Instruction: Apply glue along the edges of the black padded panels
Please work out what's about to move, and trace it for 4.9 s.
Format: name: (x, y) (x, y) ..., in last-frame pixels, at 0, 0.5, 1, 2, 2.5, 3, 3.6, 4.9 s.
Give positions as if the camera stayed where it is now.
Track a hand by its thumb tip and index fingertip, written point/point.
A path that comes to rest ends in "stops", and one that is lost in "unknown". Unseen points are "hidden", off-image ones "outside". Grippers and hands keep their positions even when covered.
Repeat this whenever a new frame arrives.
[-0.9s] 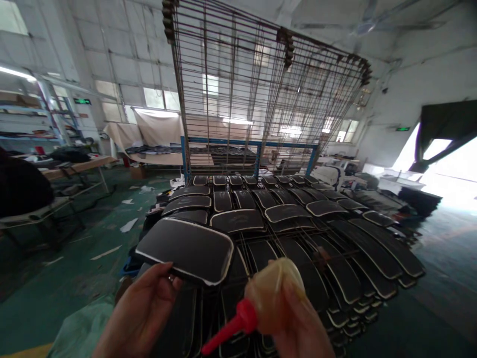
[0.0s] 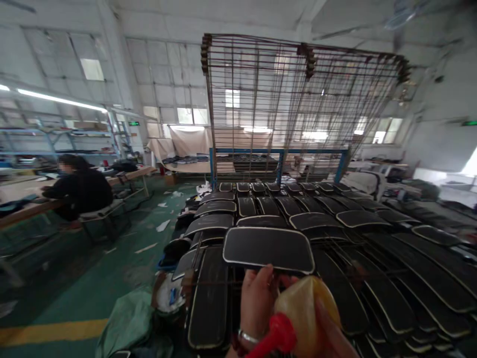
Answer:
glue squeeze bottle with red nozzle: hidden hidden (291, 304) (343, 270) (341, 270) (336, 283) (324, 312) (307, 277)
black padded panel: (239, 253) (251, 258) (232, 324) hidden hidden (232, 321) (224, 332) (230, 316)

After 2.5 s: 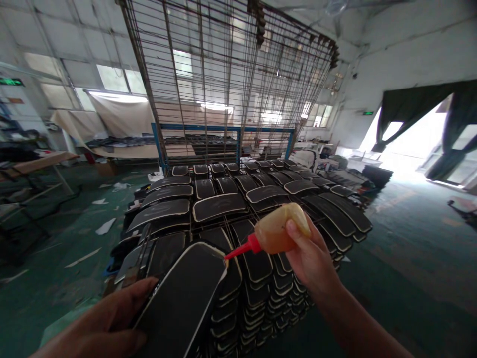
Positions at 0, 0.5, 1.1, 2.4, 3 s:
glue squeeze bottle with red nozzle: (277, 230) (273, 242) (262, 269) (251, 243) (244, 262)
black padded panel: hidden (178, 307) (165, 323) (176, 303) (180, 315)
right hand: (288, 220)/(286, 211) (284, 232)/(283, 222) (271, 262)/(271, 236) (259, 231)/(256, 231) (249, 251)/(252, 224)

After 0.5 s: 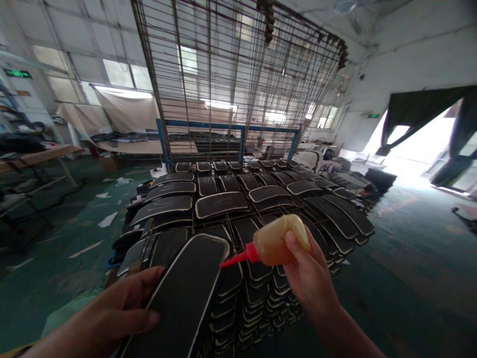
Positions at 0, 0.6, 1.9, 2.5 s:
glue squeeze bottle with red nozzle: (277, 241) (265, 267) (254, 241) (247, 259)
black padded panel: (181, 300) (169, 315) (179, 296) (183, 308)
left hand: (160, 323)/(181, 274) (174, 298)/(187, 266) (181, 270)/(187, 248) (178, 295)/(191, 258)
right hand: (288, 231)/(287, 221) (275, 260)/(275, 234) (263, 230)/(260, 229) (254, 248)/(256, 222)

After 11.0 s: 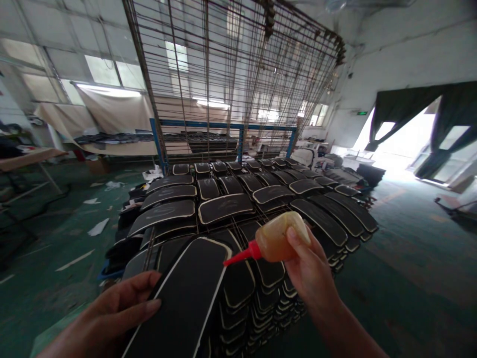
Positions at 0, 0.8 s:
glue squeeze bottle with red nozzle: (277, 238) (267, 284)
black padded panel: (181, 301) (168, 324)
left hand: (165, 301)/(170, 266) (174, 287)/(173, 270)
right hand: (288, 227)/(288, 221) (280, 274)/(277, 246)

